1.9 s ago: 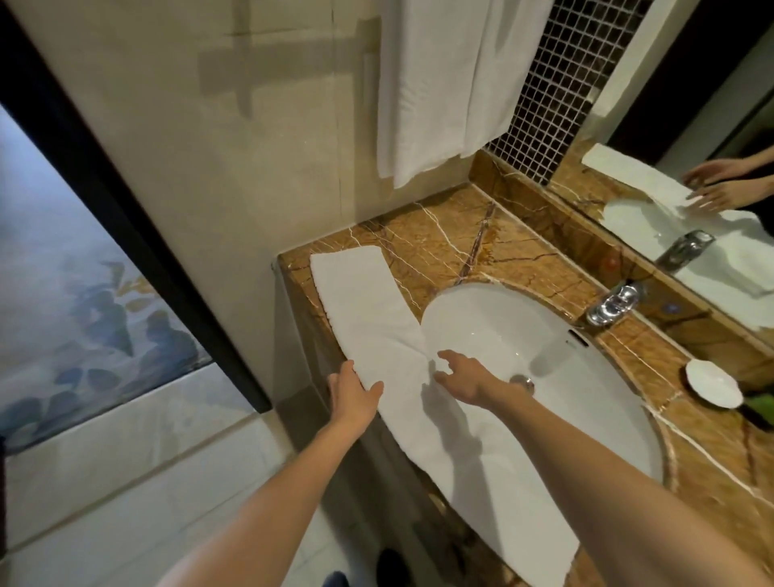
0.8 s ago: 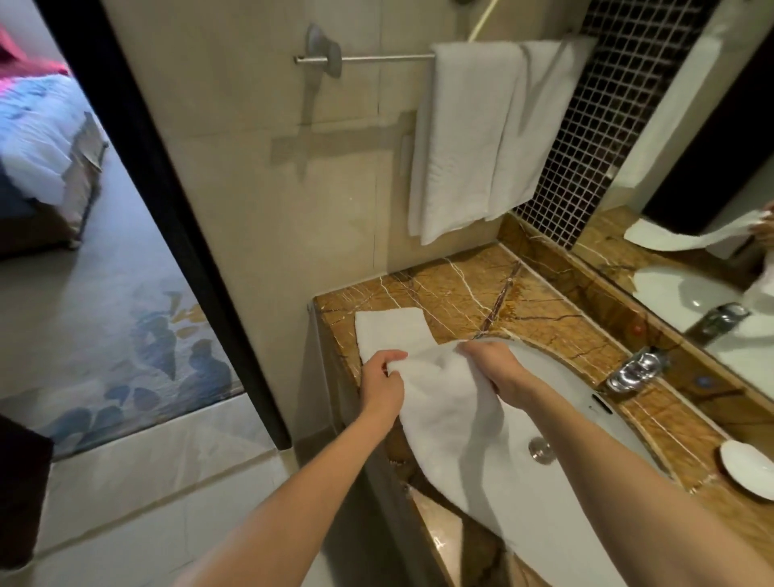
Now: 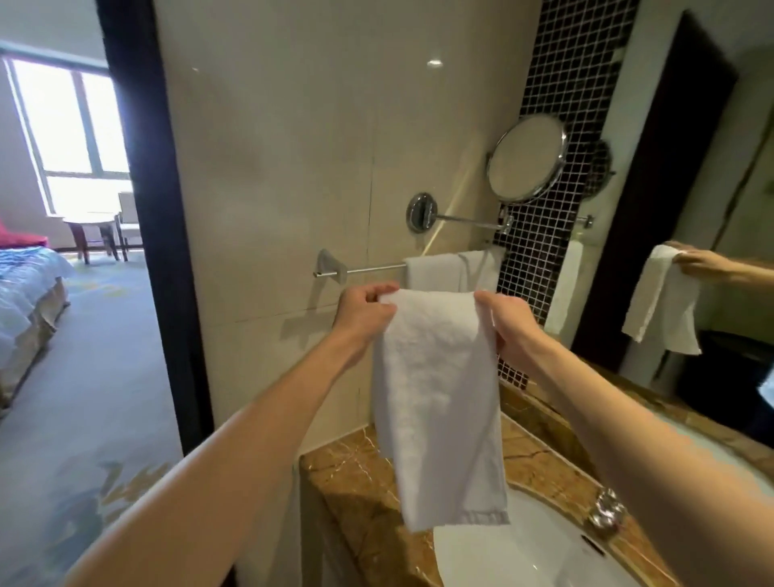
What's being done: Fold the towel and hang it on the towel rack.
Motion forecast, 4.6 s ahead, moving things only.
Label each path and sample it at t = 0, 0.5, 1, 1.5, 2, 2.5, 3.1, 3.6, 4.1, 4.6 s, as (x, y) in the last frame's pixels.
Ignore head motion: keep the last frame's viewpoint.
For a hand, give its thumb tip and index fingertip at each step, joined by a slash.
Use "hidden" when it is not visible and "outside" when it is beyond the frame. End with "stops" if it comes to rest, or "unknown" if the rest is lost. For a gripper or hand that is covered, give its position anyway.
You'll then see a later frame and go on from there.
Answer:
white hand towel: (441, 399) (442, 267) (420, 198) (379, 253) (388, 310) (379, 315) (378, 320) stops
left hand: (391, 312)/(400, 288) (393, 174)/(392, 156) (377, 92)/(385, 62) (353, 191)/(358, 172) (352, 248)/(354, 235) (347, 255)/(352, 254) (354, 261)/(354, 256) (360, 266)/(358, 264) (367, 271)/(364, 270) (368, 338)/(369, 330)
right hand: (473, 297)/(466, 307) (475, 162)/(477, 167) (449, 80)/(437, 85) (404, 175)/(403, 187) (402, 244)/(403, 246) (404, 256)/(398, 256) (405, 260)/(401, 257) (399, 259)/(393, 257) (382, 268)/(374, 257) (373, 274)/(366, 259)

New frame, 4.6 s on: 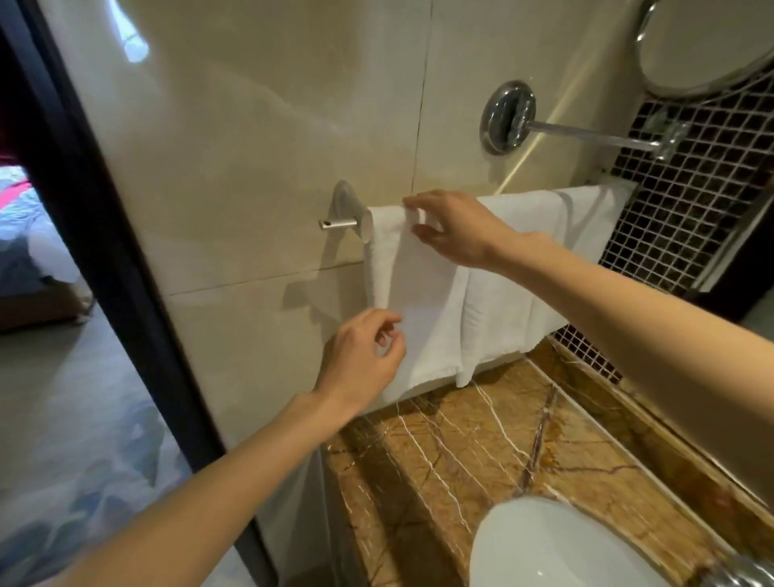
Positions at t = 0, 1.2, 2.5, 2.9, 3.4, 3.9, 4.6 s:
white hand towel: (417, 303) (416, 296) (410, 289) (410, 288) (412, 287) (411, 290) (415, 294)
left hand: (399, 332)/(403, 317) (397, 381)/(392, 389) (381, 399)/(381, 403) (379, 398)/(375, 400) (392, 393)/(379, 394) (386, 398)/(384, 399) (386, 386)/(375, 380)
right hand: (417, 226)/(407, 199) (395, 228)/(386, 205) (395, 204)/(392, 211) (394, 199)/(410, 218) (396, 202)/(408, 221) (397, 205)/(404, 219) (403, 234)/(412, 195)

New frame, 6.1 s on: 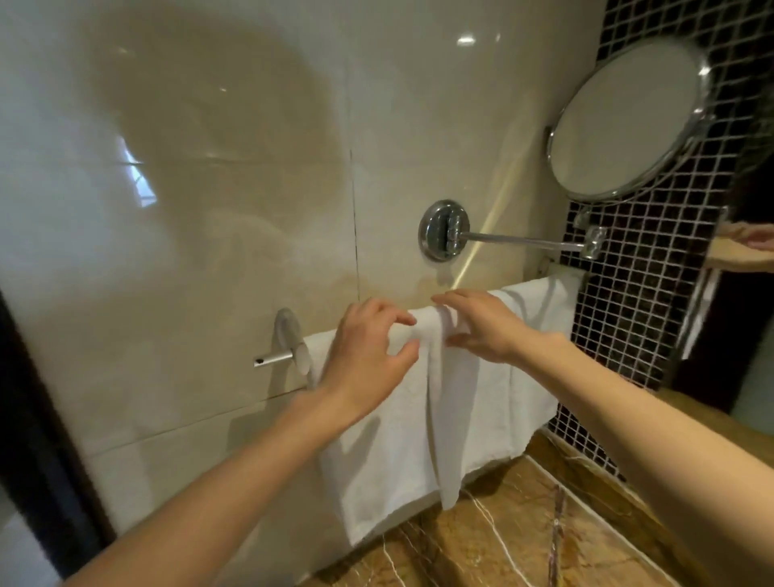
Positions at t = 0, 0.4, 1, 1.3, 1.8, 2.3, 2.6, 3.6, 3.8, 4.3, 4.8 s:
white hand towel: (381, 442) (381, 442) (381, 442) (381, 442) (381, 442) (381, 442) (381, 442) (375, 423) (374, 423) (375, 413) (380, 417)
left hand: (413, 339)/(411, 321) (449, 320)/(432, 310) (440, 326)/(433, 314) (472, 316)/(454, 303) (523, 293)/(508, 294) (526, 290)/(509, 291) (502, 303)/(474, 298) (391, 335)/(358, 334) (388, 339)/(365, 337) (372, 343)/(352, 333) (412, 323)/(402, 291)
right hand: (443, 340)/(433, 294) (450, 325)/(447, 305) (477, 328)/(470, 294) (508, 318)/(486, 279) (572, 315)/(540, 271) (573, 316)/(544, 275) (550, 316)/(515, 275) (427, 340)/(390, 298) (424, 342)/(387, 306) (442, 339)/(410, 312) (470, 312)/(438, 289)

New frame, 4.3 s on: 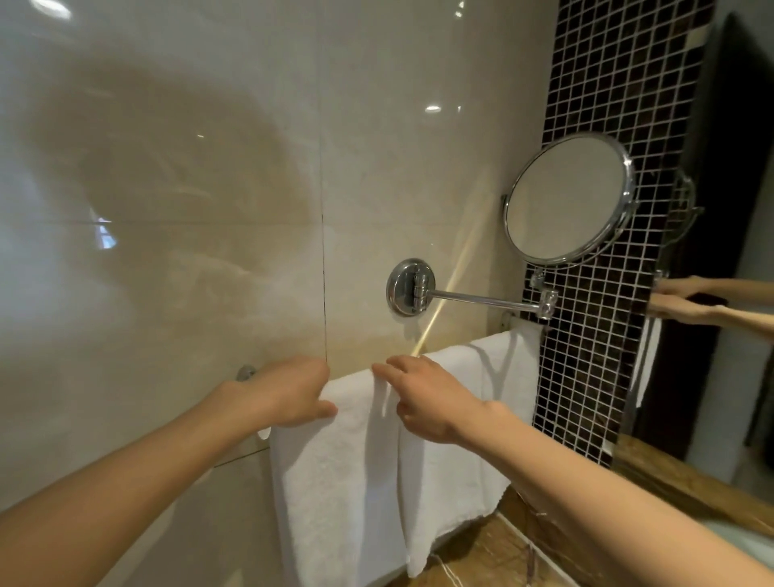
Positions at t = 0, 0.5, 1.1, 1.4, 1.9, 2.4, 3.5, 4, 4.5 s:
white hand towel: (339, 478) (344, 483) (344, 483) (344, 483) (336, 486) (342, 496) stops
left hand: (338, 402)/(317, 392) (378, 382)/(369, 348) (412, 368)/(391, 366) (402, 386)/(373, 375) (361, 394)/(333, 388) (397, 384)/(377, 368) (430, 380)/(415, 355) (499, 376)/(496, 342) (488, 383)/(483, 338)
right hand: (408, 397)/(376, 369) (436, 369)/(405, 345) (433, 364)/(423, 363) (424, 378)/(411, 349) (394, 378)/(391, 376) (431, 363)/(414, 346) (469, 359)/(453, 334) (526, 371)/(502, 329) (512, 367)/(494, 329)

